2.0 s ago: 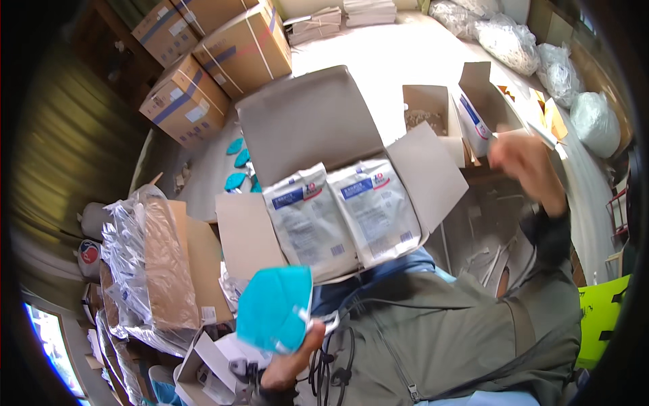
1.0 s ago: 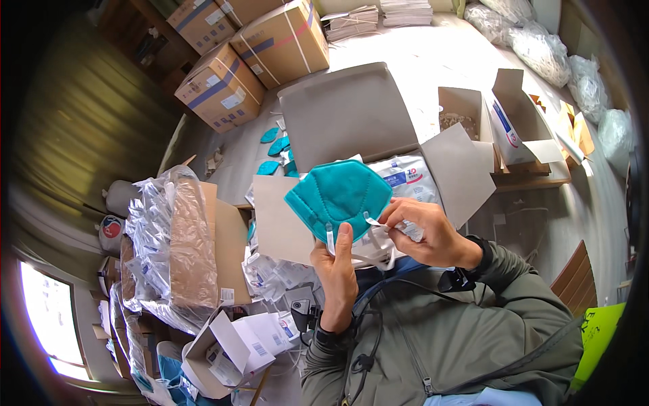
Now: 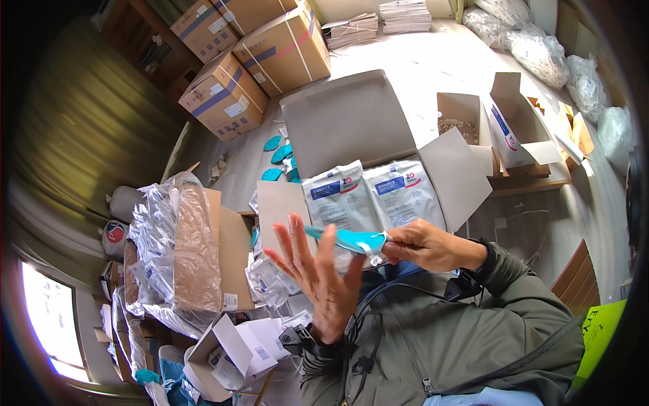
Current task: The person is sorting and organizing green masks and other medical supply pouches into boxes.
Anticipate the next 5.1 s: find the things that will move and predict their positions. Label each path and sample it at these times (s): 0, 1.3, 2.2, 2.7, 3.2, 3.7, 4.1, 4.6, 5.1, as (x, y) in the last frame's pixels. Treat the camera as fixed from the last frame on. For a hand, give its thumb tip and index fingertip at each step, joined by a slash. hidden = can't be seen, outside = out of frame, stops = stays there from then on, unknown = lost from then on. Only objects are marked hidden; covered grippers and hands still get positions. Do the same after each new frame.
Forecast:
teal folded face mask: (347, 240) (279, 170) (362, 251) (366, 233) (295, 197) (315, 198) (172, 262) hidden hidden
white elastic mask straps: (377, 250) (277, 195) (349, 219) (381, 183) (422, 288) (510, 51) hidden hidden hidden
white mask pouch with blue label: (404, 197) (404, 197) (404, 197) (404, 197) (404, 197) (404, 197) (404, 197) (404, 197) (384, 202)
left hand: (365, 248)/(335, 222) (250, 169)/(260, 164) (332, 195)/(336, 220) (336, 176)/(346, 202) (256, 165)/(272, 189) (278, 202)/(280, 200) (175, 296)/(178, 298) (219, 201)/(211, 200) (355, 213)/(356, 209)
right hand: (384, 248)/(391, 259) (418, 243)/(410, 233) (362, 237)/(375, 238) (403, 175)/(390, 208) (420, 299)/(420, 279) (479, 57)/(488, 46) (451, 102)/(452, 96) (404, 207)/(414, 193) (401, 221)/(405, 213)

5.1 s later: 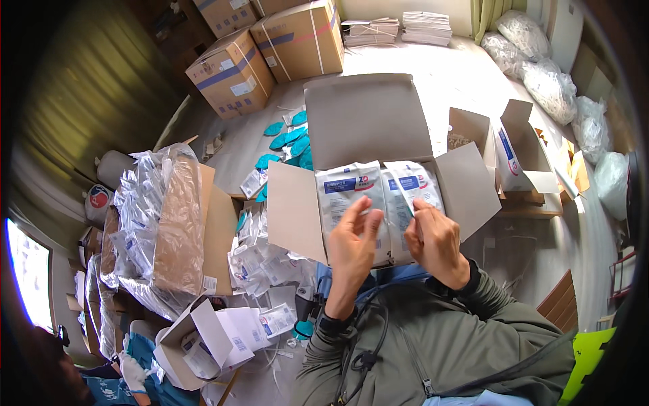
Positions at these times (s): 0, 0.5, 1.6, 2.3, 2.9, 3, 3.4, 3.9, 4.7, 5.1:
white mask pouch with blue label: (411, 201) (418, 196) (324, 208) (382, 204) (395, 222) (395, 228) (390, 221) (387, 225) (167, 242) hidden
torn white pouch strip: hidden hidden (456, 341) (436, 266) (439, 281) (440, 282) (430, 271) (481, 224) hidden hidden
teal folded face mask: hidden hidden hidden (405, 209) (405, 216) (405, 217) (404, 220) (454, 138) (465, 133) (391, 193)
white elastic mask straps: hidden hidden hidden hidden hidden hidden hidden hidden (498, 140) (423, 177)
left hand: (371, 208)/(371, 204) (389, 211)/(393, 196) (288, 159)/(302, 163) (354, 183)/(357, 177) (384, 195)/(387, 191) (384, 195)/(387, 193) (369, 186)/(376, 191) (359, 194)/(373, 200) (184, 249)/(185, 243) (265, 231)/(239, 218)
right hand: (413, 224)/(419, 216) (440, 205)/(460, 159) (485, 315)/(495, 303) (416, 215)/(417, 203) (409, 243)/(409, 232) (408, 250)/(410, 238) (415, 220)/(416, 216) (493, 160)/(484, 149) (497, 159)/(490, 156) (436, 198)/(429, 194)

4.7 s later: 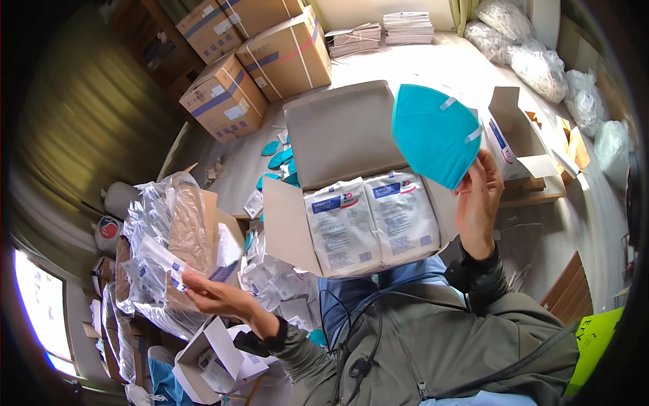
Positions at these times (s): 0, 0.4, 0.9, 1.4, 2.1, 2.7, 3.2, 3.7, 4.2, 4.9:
teal folded face mask: (436, 135) (370, 204) (366, 256) (398, 238) (285, 253) (336, 260) (336, 263) (337, 287) (329, 299) (319, 293)
white elastic mask straps: (471, 136) (399, 184) (380, 238) (403, 206) (347, 238) (378, 242) (370, 252) (368, 274) stops
left hand: (190, 271)/(191, 266) (258, 251)/(235, 240) (354, 229)/(340, 208) (370, 241)/(376, 229) (292, 227)/(318, 208) (376, 247)/(378, 249) (373, 252)/(368, 254) (380, 278)/(370, 283) (373, 268)/(372, 267) (339, 266)/(358, 260)
right hand: (472, 155)/(465, 153) (414, 203)/(408, 200) (395, 260)/(375, 212) (403, 230)/(394, 221) (380, 232)/(382, 245) (389, 225)/(386, 229) (382, 258)/(370, 234) (386, 271)/(371, 265) (381, 267)/(378, 261) (392, 245)/(391, 240)

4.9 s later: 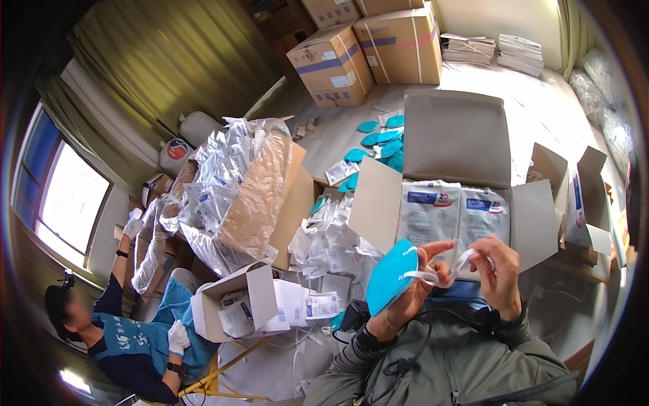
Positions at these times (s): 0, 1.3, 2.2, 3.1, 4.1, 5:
teal folded face mask: (391, 276) (431, 239) (472, 273) (453, 291) (448, 271) (455, 273)
white elastic mask straps: (444, 270) (467, 229) (448, 297) (419, 275) (431, 222) (465, 241)
left hand: (421, 256)/(438, 257) (438, 253)/(447, 256) (448, 300)/(448, 325) (399, 267)/(411, 300) (391, 192)/(423, 209) (461, 250)/(446, 228)
right hand: (473, 254)/(474, 250) (498, 230)/(500, 226) (467, 321)/(459, 302) (595, 250)/(593, 242) (452, 268)/(457, 246) (489, 216)/(475, 232)

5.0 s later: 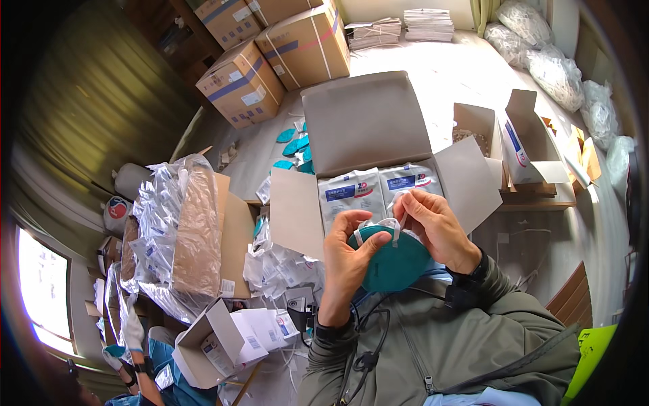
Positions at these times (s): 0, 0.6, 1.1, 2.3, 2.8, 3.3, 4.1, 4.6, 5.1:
teal folded face mask: (391, 259) (407, 246) (396, 242) (376, 178) (384, 189) (367, 212) (345, 164) (349, 166) (339, 168)
white elastic mask straps: (391, 224) (405, 203) (410, 189) (428, 209) (441, 199) (384, 211) (420, 184) (382, 216) (413, 194)
left hand: (390, 234)/(369, 217) (386, 232)/(377, 222) (369, 212)/(370, 215) (352, 149)/(358, 145) (362, 159)/(365, 160) (341, 150)/(337, 186) (308, 170)/(319, 166) (325, 182)/(326, 176) (324, 184)/(327, 176)
right hand: (408, 192)/(399, 212) (408, 199)/(398, 205) (415, 182)/(402, 194) (441, 219)/(429, 213) (459, 202)/(445, 205) (390, 217)/(397, 216) (402, 196)/(401, 169) (375, 233)/(378, 232) (396, 203)/(391, 197)

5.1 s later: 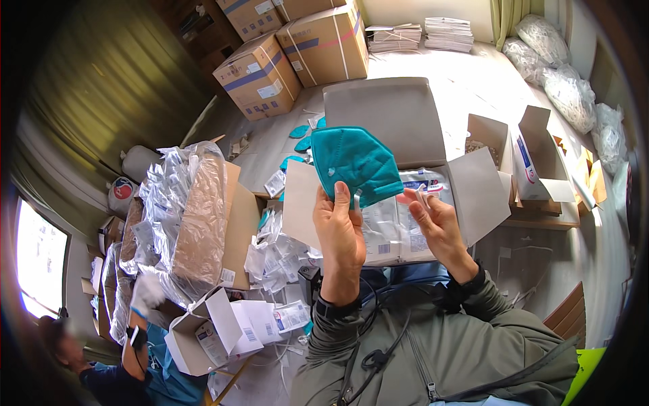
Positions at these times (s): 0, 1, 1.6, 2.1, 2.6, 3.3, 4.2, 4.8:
teal folded face mask: (355, 166) (380, 174) (316, 164) (369, 184) (352, 175) (305, 187) (336, 216) (175, 268)
white elastic mask straps: (424, 199) (408, 203) (458, 207) (399, 203) (380, 227) (418, 266) hidden hidden
left hand: (338, 181)/(341, 174) (359, 186)/(363, 184) (291, 172)/(300, 164) (344, 184)/(361, 177) (330, 177)/(344, 175) (275, 202)/(282, 195) (304, 219)/(310, 213) (186, 292)/(187, 290)
right hand: (407, 206)/(402, 200) (400, 216)/(396, 212) (440, 204)/(430, 213) (372, 215)/(369, 214) (376, 242)/(373, 238) (425, 255)/(416, 237) (461, 83)/(458, 69) (480, 219)/(486, 202)

